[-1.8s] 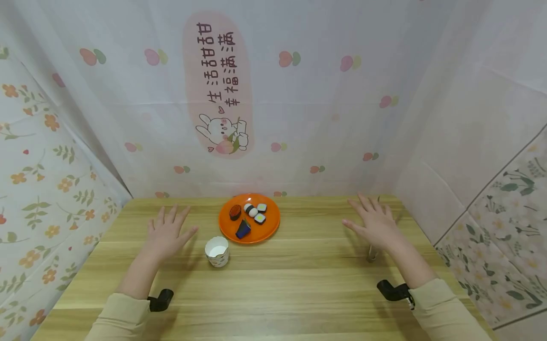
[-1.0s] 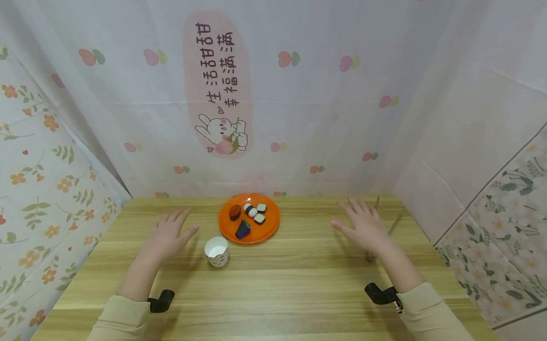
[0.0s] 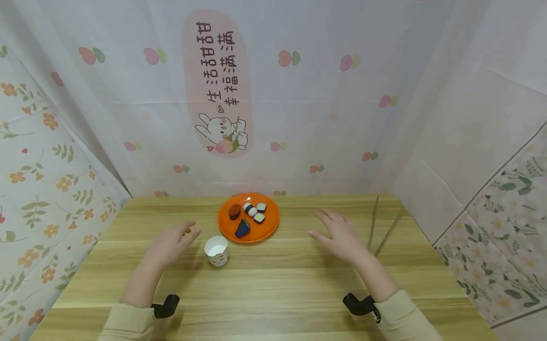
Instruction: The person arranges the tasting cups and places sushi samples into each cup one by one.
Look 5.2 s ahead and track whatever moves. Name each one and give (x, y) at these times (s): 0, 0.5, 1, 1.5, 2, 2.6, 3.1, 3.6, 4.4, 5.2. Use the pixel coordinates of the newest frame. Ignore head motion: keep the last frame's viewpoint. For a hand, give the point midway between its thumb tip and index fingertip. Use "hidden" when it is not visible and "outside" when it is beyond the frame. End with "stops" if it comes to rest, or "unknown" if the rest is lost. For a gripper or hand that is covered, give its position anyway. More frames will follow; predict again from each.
left hand: (200, 227) (200, 232) (201, 236) (203, 241) (208, 243) (213, 249) (215, 252) (215, 252) (217, 253) (225, 257)
right hand: (314, 222) (299, 228) (284, 233) (271, 239) (253, 247) (241, 249) (230, 253) (227, 253) (227, 252) (234, 256)

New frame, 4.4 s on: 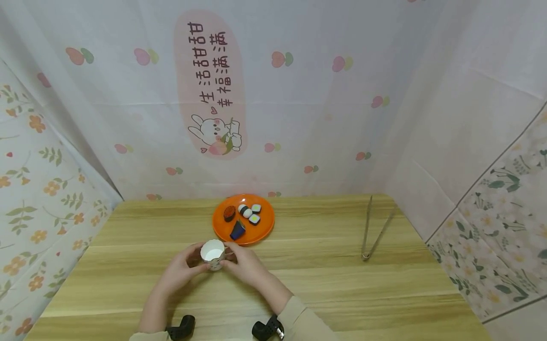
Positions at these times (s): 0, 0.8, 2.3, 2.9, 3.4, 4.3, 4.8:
stack of white patterned paper cups: (214, 255) (220, 258) (241, 259) (249, 257) (251, 257) stops
left hand: (212, 256) (220, 259) (241, 260) (249, 258) (253, 259) stops
right hand: (222, 254) (229, 258) (249, 257) (257, 254) (260, 254) (261, 262) (262, 263)

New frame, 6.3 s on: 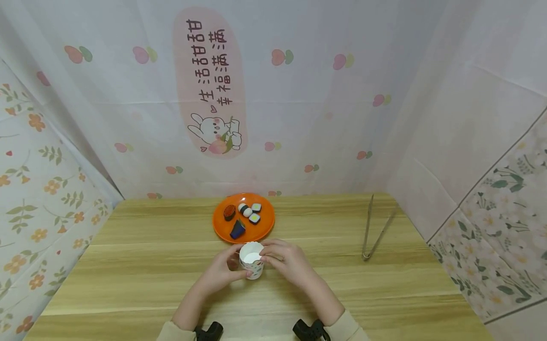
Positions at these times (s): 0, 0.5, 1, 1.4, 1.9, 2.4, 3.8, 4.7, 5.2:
right hand: (263, 259) (262, 258) (263, 258) (263, 258) (260, 258) (260, 259) (258, 258) (256, 266) (254, 266)

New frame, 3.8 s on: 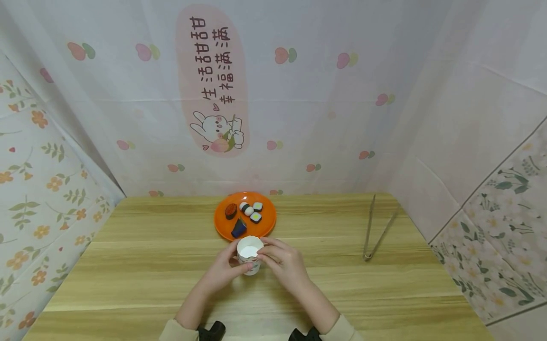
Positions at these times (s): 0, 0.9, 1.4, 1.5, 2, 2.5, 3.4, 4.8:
green patterned paper cup: hidden (251, 252) (250, 252) (250, 252) (251, 255) (251, 254) (256, 244) (284, 228)
right hand: (260, 257) (257, 265) (256, 265) (256, 265) (257, 266) (255, 266) (266, 251) (289, 236)

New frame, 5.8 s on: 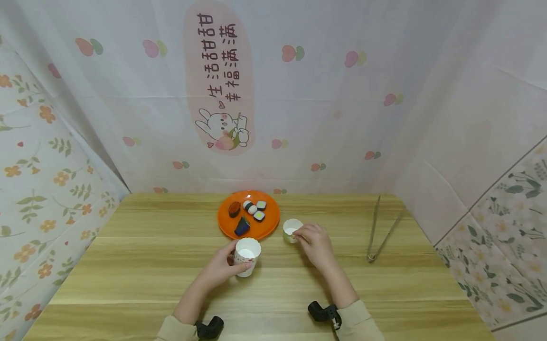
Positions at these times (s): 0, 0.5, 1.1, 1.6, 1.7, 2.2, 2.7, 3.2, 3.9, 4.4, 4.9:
stack of white patterned paper cups: (247, 258) (248, 258) (248, 258) (249, 258) (249, 258) (250, 259) (251, 260) (253, 263) (253, 267) stops
left hand: (253, 254) (253, 256) (253, 257) (255, 257) (255, 257) (256, 256) (257, 258) (260, 261) stops
right hand: (297, 237) (300, 241) (300, 240) (298, 238) (298, 238) (286, 241) (274, 252) (268, 261) stops

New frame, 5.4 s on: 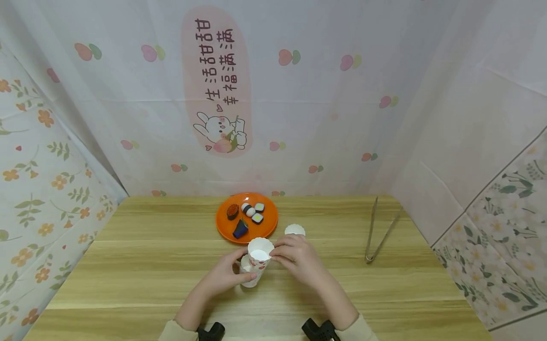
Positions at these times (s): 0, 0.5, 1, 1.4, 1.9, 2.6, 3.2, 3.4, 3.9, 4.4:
stack of white patterned paper cups: (250, 271) (250, 268) (248, 264) (247, 263) (246, 263) (244, 261) stops
pink patterned paper cup: (260, 254) (269, 244) (283, 235) (292, 231) (301, 227) (313, 225) (318, 225) (319, 227) (320, 230) (319, 235)
left hand: (260, 263) (258, 261) (253, 259) stops
right hand: (274, 259) (283, 252) (296, 244) (304, 239) (314, 236) (324, 232) (330, 233) (330, 234) (330, 238) (329, 240)

